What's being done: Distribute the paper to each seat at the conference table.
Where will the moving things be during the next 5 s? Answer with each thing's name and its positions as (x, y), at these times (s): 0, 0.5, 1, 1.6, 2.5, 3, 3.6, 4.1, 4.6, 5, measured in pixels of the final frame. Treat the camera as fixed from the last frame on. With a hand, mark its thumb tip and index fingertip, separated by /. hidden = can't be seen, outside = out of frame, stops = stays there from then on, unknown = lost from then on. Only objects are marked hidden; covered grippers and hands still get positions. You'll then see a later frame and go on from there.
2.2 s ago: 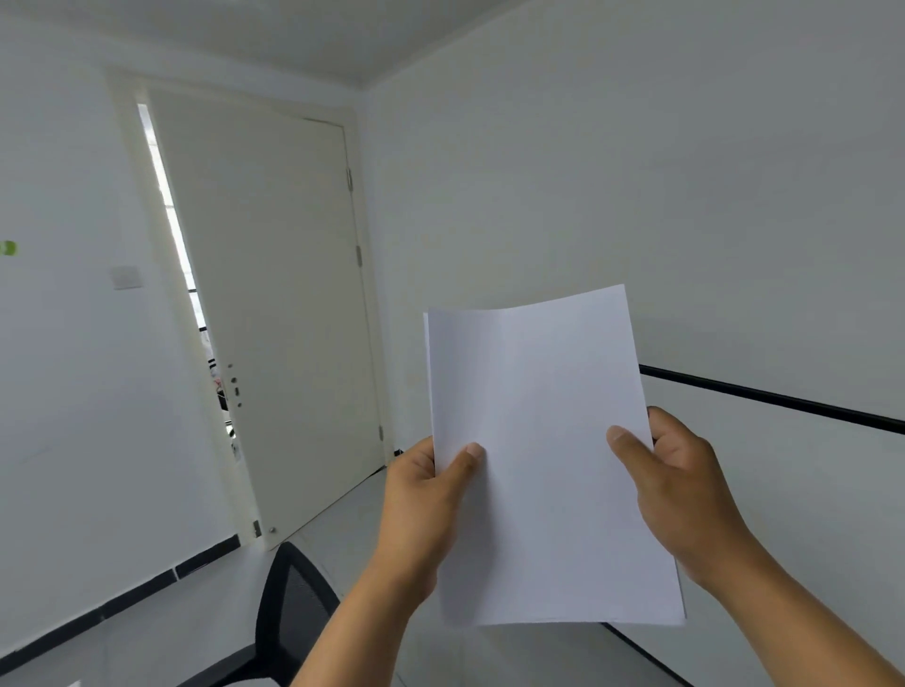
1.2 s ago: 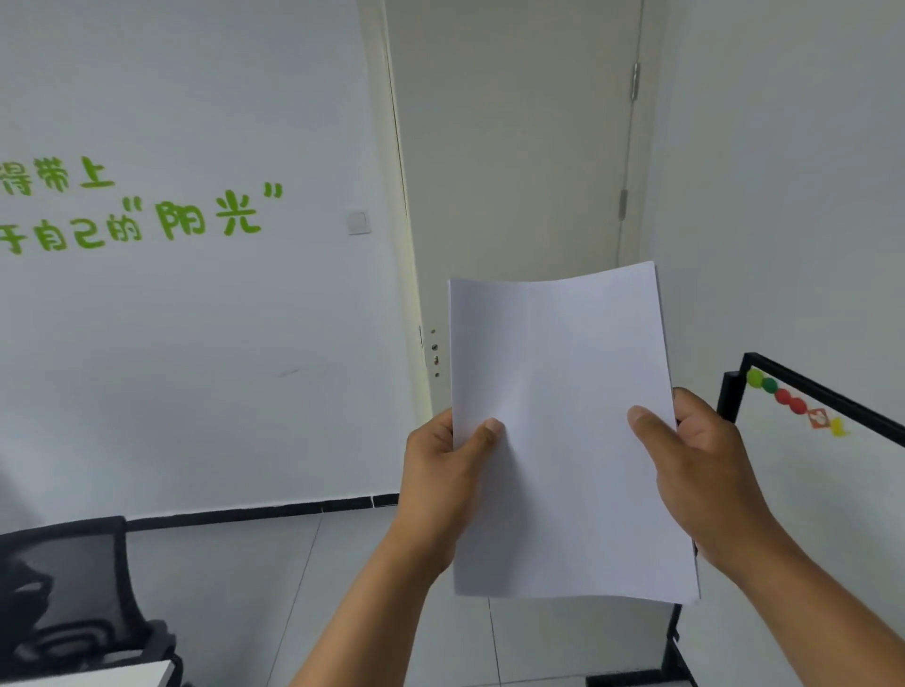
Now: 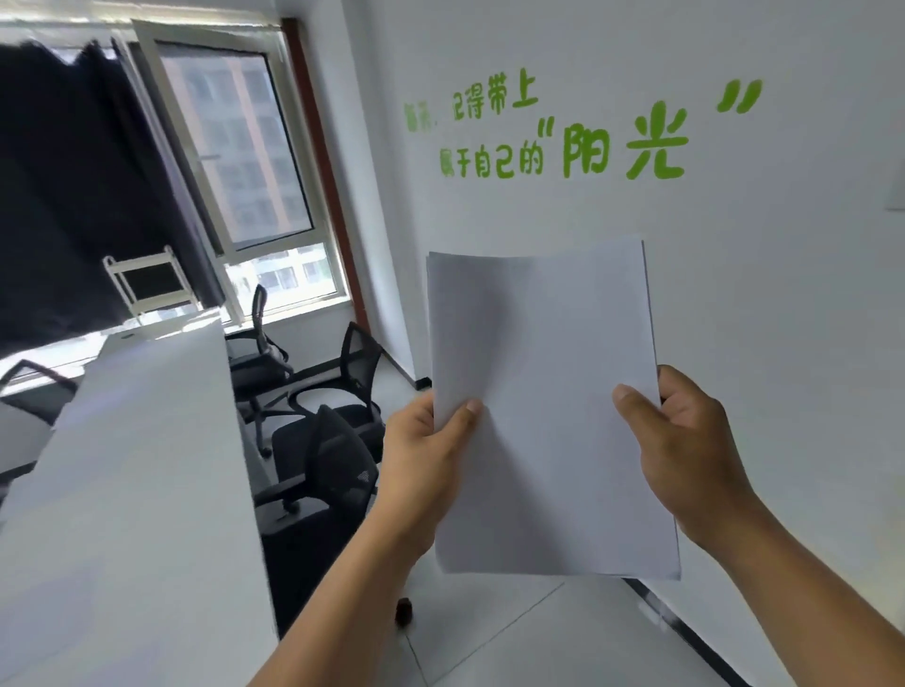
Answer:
white paper sheet: (549, 414) (430, 332) (369, 293) (287, 325) (208, 481) (211, 516) (185, 530) (175, 494) (189, 486) (196, 458)
left hand: (468, 406)/(480, 410) (388, 343)/(393, 341) (337, 299)/(341, 300) (262, 334)/(263, 333) (200, 507)/(195, 505) (196, 546)/(202, 539) (174, 548)/(180, 542) (154, 522)/(157, 519) (168, 511)/(172, 510) (177, 478)/(180, 478)
right hand: (616, 382)/(628, 412) (461, 300)/(472, 316) (392, 275)/(392, 277) (294, 305)/(289, 307) (200, 461)/(201, 462) (202, 499)/(208, 491) (201, 499)/(202, 486) (204, 491)/(199, 481) (209, 484)/(204, 480) (181, 456)/(200, 446)

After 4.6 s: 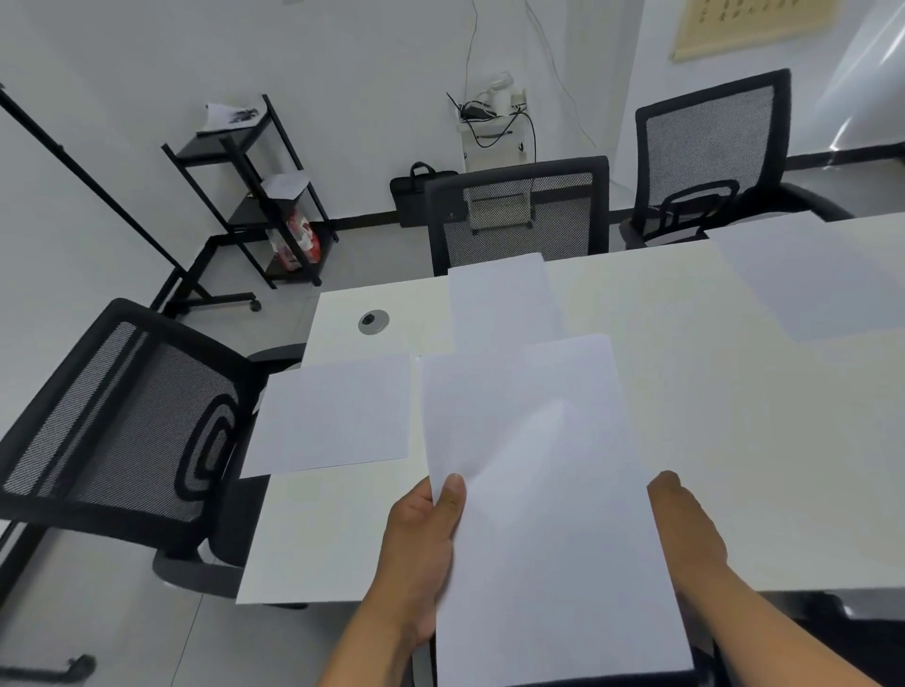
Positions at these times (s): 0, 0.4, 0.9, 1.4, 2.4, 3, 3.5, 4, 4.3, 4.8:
white paper sheet: (540, 507) (581, 534) (771, 656) hidden hidden outside outside outside outside outside
left hand: (458, 474)/(483, 476) (486, 495)/(514, 497) (591, 545)/(631, 561) outside outside outside outside outside outside outside
right hand: (667, 527)/(664, 519) (674, 482)/(715, 528) outside unknown

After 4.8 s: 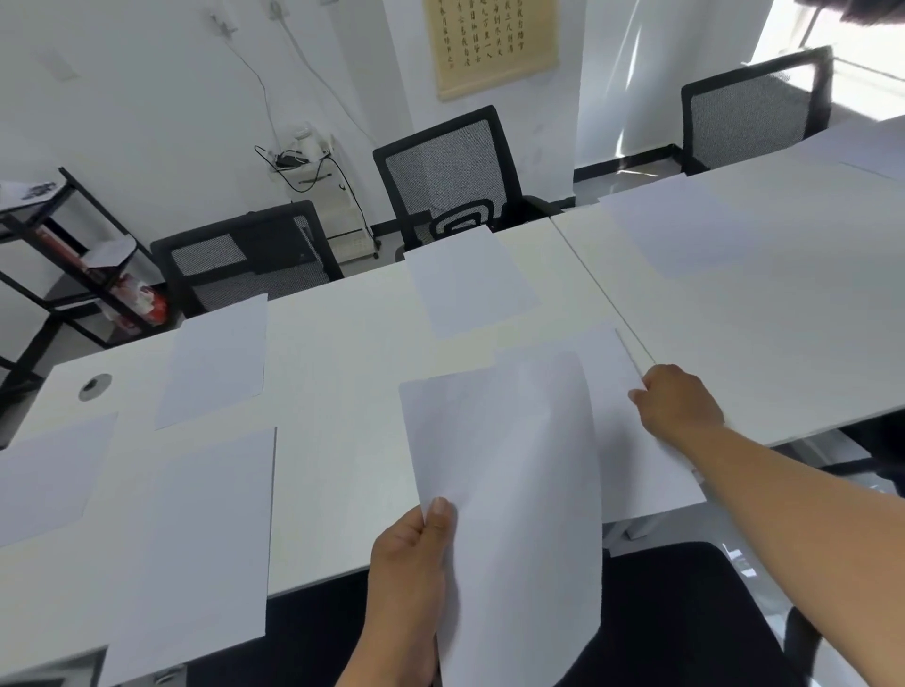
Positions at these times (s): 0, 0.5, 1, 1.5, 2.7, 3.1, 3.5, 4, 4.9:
white paper sheet: (512, 517) (540, 515) (677, 582) hidden hidden hidden hidden outside outside
white paper sheet: (619, 428) (651, 371) stops
left hand: (444, 501)/(476, 509) (462, 492)/(502, 507) (516, 487)/(527, 563) outside unknown
right hand: (637, 392)/(648, 397) (628, 396)/(594, 452) (762, 496)/(816, 537) unknown

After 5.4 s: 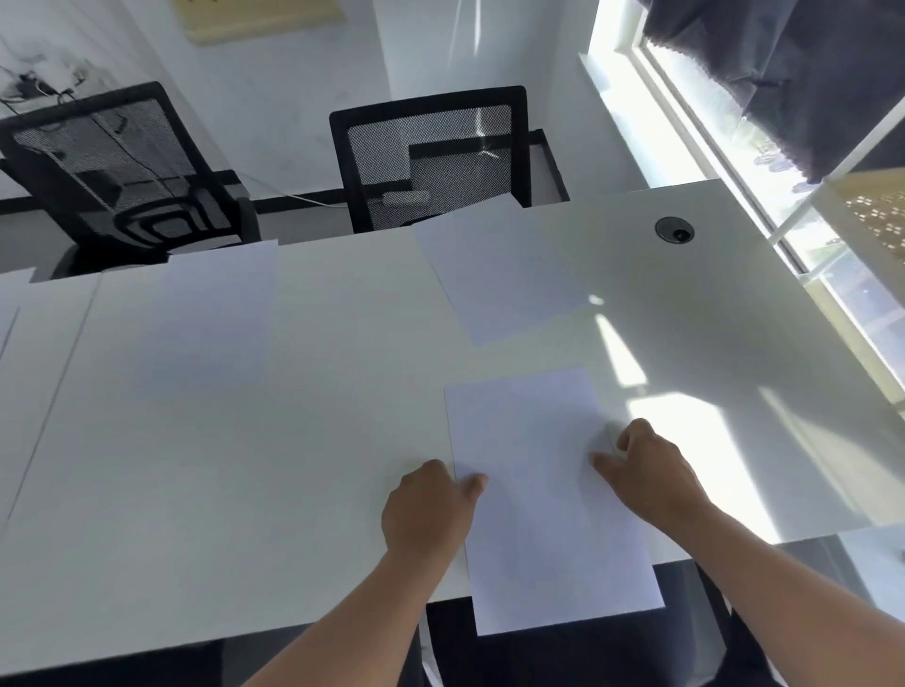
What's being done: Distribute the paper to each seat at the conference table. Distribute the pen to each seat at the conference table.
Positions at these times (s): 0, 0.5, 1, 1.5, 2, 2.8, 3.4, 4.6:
left hand: (476, 472)/(443, 496) (431, 464)/(402, 484) (212, 430)/(181, 405) unknown
right hand: (601, 455)/(628, 456) (557, 448)/(594, 445) (322, 400)/(396, 326) unknown

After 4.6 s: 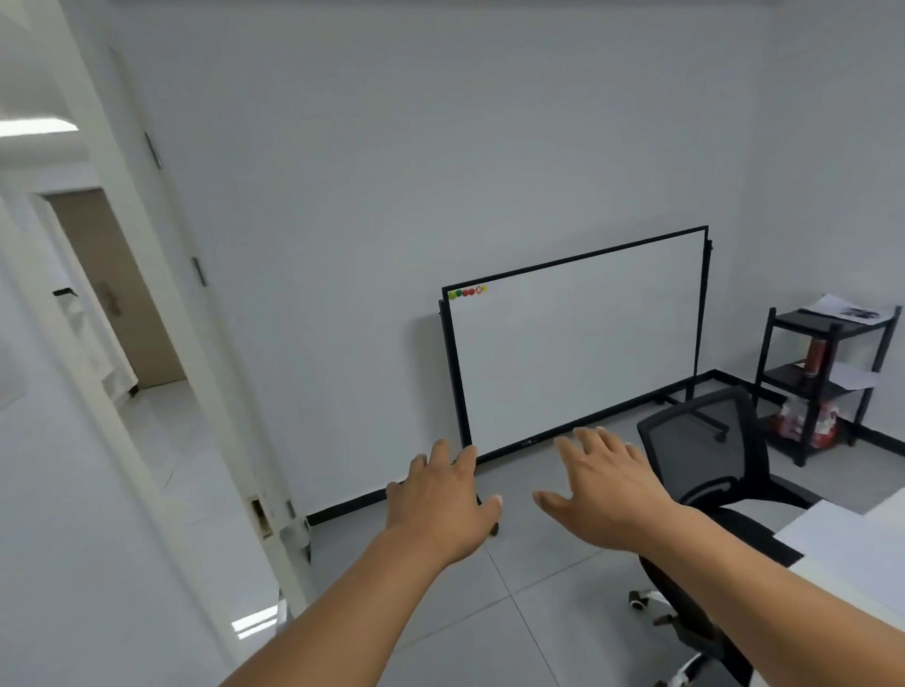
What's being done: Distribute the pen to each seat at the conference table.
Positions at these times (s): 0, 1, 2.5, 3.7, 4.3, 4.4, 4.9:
left hand: (498, 493)/(472, 450) (562, 308)/(561, 291) (743, 263)/(753, 252) (855, 274)/(850, 272) (855, 298)/(837, 302) (855, 300)/(837, 303) (854, 306)/(835, 310)
right hand: (535, 488)/(560, 449) (586, 309)/(612, 300) (754, 262)/(779, 263) (856, 266)/(872, 267) (855, 295)/(855, 296) (856, 297)/(857, 298) (853, 308)/(854, 301)

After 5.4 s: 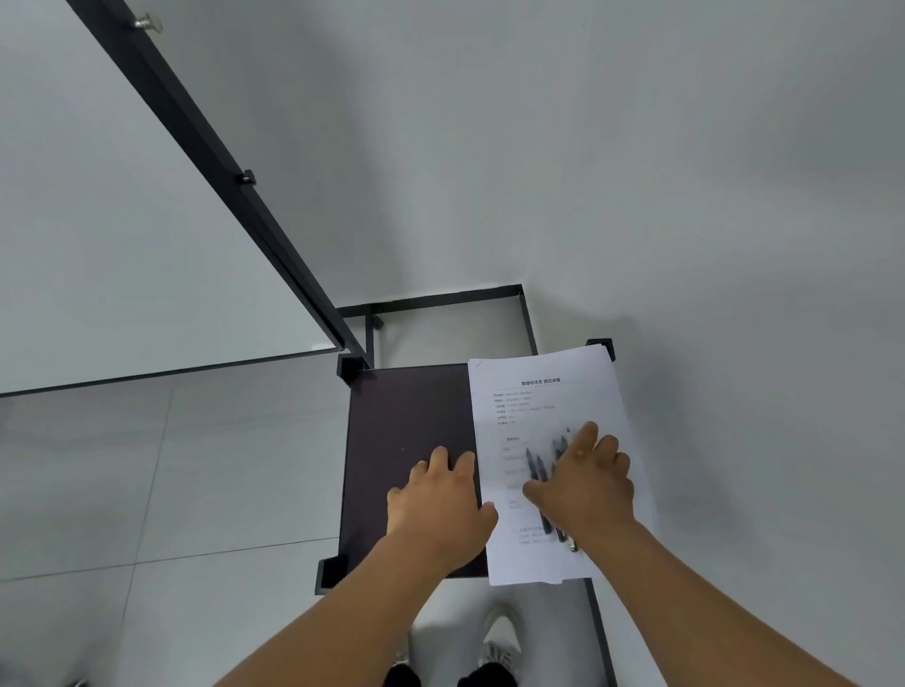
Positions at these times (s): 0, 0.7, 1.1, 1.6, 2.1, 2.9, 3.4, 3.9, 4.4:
bunch of pens: (552, 475) (554, 448) (517, 395) (130, 413) outside hidden hidden hidden hidden
left hand: (490, 500)/(470, 457) (477, 489)/(458, 452) (417, 451)/(395, 413) (41, 529)/(22, 476) outside outside outside unknown
right hand: (521, 478)/(581, 429) (541, 456)/(561, 449) (487, 394)/(501, 396) (101, 433)/(140, 440) outside unknown

